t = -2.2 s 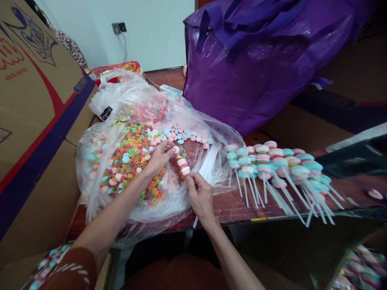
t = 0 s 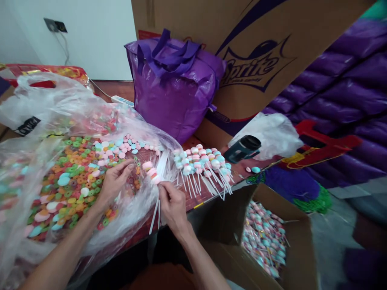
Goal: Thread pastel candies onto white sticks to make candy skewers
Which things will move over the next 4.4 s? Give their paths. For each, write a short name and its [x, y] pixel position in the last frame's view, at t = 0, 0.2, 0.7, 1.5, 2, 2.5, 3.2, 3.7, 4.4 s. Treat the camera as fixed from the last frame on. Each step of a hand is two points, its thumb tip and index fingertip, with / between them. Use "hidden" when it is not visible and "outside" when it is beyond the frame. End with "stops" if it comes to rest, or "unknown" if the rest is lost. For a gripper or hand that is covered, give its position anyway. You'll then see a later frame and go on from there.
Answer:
white stick with pastel candies: [152, 174] [200, 160] [190, 160] stops
white skewer stick: hidden hidden hidden [163, 202] [145, 242] [136, 267] [137, 191] [135, 186] [144, 182]
pink round candy: [147, 166] [199, 148] [186, 150] stops
light blue round candy: hidden hidden hidden hidden hidden [137, 156] [129, 178] [131, 183] [142, 179]
left hand: [133, 166]/[134, 162] [135, 167]/[135, 162] [134, 168]/[135, 163] [135, 151]/[138, 150] [138, 150]/[140, 147] [138, 159]/[141, 155] [129, 183]/[133, 176] [126, 186]/[135, 179] [131, 168]/[137, 168]
right hand: [162, 186]/[156, 188] [199, 173]/[193, 173] [183, 175]/[179, 171] [162, 171]/[162, 171] [144, 189]/[144, 190] [127, 231]/[122, 237] [136, 190]/[135, 201] [131, 184]/[132, 197] [143, 184]/[143, 194]

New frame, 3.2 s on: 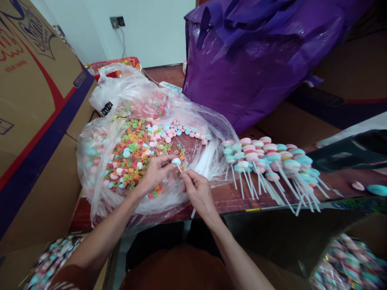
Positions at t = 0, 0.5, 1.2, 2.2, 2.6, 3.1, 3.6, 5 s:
white skewer stick: [183, 175] [182, 170] [190, 168] [187, 166] stops
light blue round candy: [176, 161] [178, 167] [188, 165] stops
small gummy ring: hidden hidden hidden hidden [179, 151] [183, 159] stops
left hand: [176, 166]/[180, 160] [173, 169]/[182, 164] [177, 153]/[182, 154] [179, 148]/[181, 147] [182, 152]/[178, 148] [188, 155]/[177, 151] [170, 141]/[174, 143] [182, 132]/[185, 132]
right hand: [183, 174]/[181, 184] [178, 168]/[178, 180] [190, 170]/[188, 179] stops

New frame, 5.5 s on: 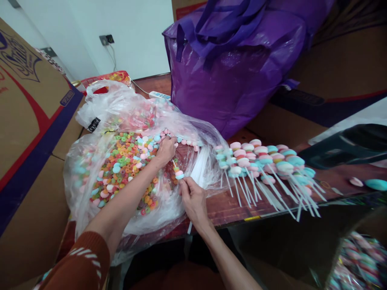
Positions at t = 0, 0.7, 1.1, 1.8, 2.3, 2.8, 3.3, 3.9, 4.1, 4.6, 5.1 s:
pink and blue round candy: [175, 145] [170, 158] [171, 158] [177, 167] [178, 168] [181, 166] [180, 166] [173, 167] [173, 167] [172, 168] [178, 173]
left hand: [174, 145]/[177, 144] [172, 160]/[171, 156] [171, 161]/[173, 154] [172, 168]/[180, 163] [168, 168]/[178, 163] [172, 159]/[176, 159] [176, 159]/[177, 159] [171, 158]/[170, 155] [172, 161]/[172, 159] [171, 162]/[171, 164] [181, 168]/[176, 173]

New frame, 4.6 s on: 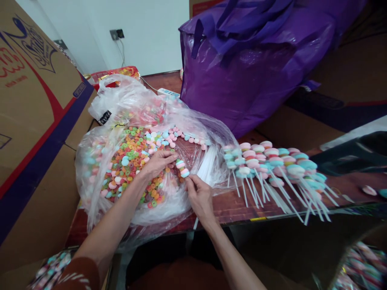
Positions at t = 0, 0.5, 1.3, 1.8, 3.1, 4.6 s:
pink and blue round candy: [180, 164] [187, 169] [186, 164] [185, 164] [186, 160] [182, 165]
pink round candy: hidden hidden hidden [174, 150] [176, 144] [179, 159]
left hand: [181, 158]/[180, 160] [191, 164]/[185, 169] [172, 144]/[174, 141] [172, 152]/[176, 148] [176, 146]/[179, 143] [178, 158]/[182, 156]
right hand: [187, 178]/[185, 187] [191, 178]/[190, 189] [191, 176]/[190, 187] [190, 176]/[189, 187] [191, 177]/[186, 178] [190, 178]/[185, 184]

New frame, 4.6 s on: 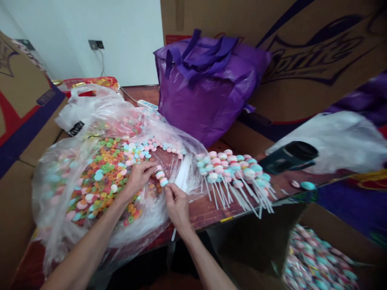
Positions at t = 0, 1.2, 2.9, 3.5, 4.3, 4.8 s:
white skewer stick: [162, 179] [233, 168] hidden hidden hidden hidden
white skewer stick: hidden hidden hidden [183, 203] [178, 194] [177, 192]
pink round candy: [158, 168] [231, 154] hidden hidden hidden hidden
right hand: [168, 187]/[163, 193] [234, 177]/[228, 178] [187, 178]/[183, 173] [182, 183]/[182, 187] [179, 195]/[179, 201] [178, 193]/[181, 201]

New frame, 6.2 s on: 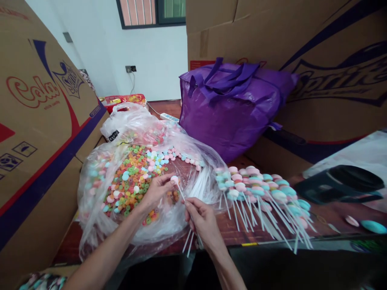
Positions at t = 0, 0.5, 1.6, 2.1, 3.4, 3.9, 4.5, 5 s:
white skewer stick: [187, 205] [185, 207] [190, 192] [187, 190] [188, 196] [192, 190] stops
pale pink round candy: [175, 180] [176, 184] [189, 188] [185, 187] [187, 193] [191, 188] stops
left hand: [177, 182]/[178, 176] [175, 186]/[179, 181] [177, 174]/[178, 176] [181, 175]/[180, 174] [189, 186]/[186, 186] [167, 158]/[170, 156] [172, 162]/[174, 164] [169, 162]/[173, 162]
right hand: [184, 201]/[181, 205] [182, 203]/[181, 211] [191, 196]/[187, 200] [189, 197]/[183, 192] [190, 197]/[187, 205] [194, 195]/[190, 202] stops

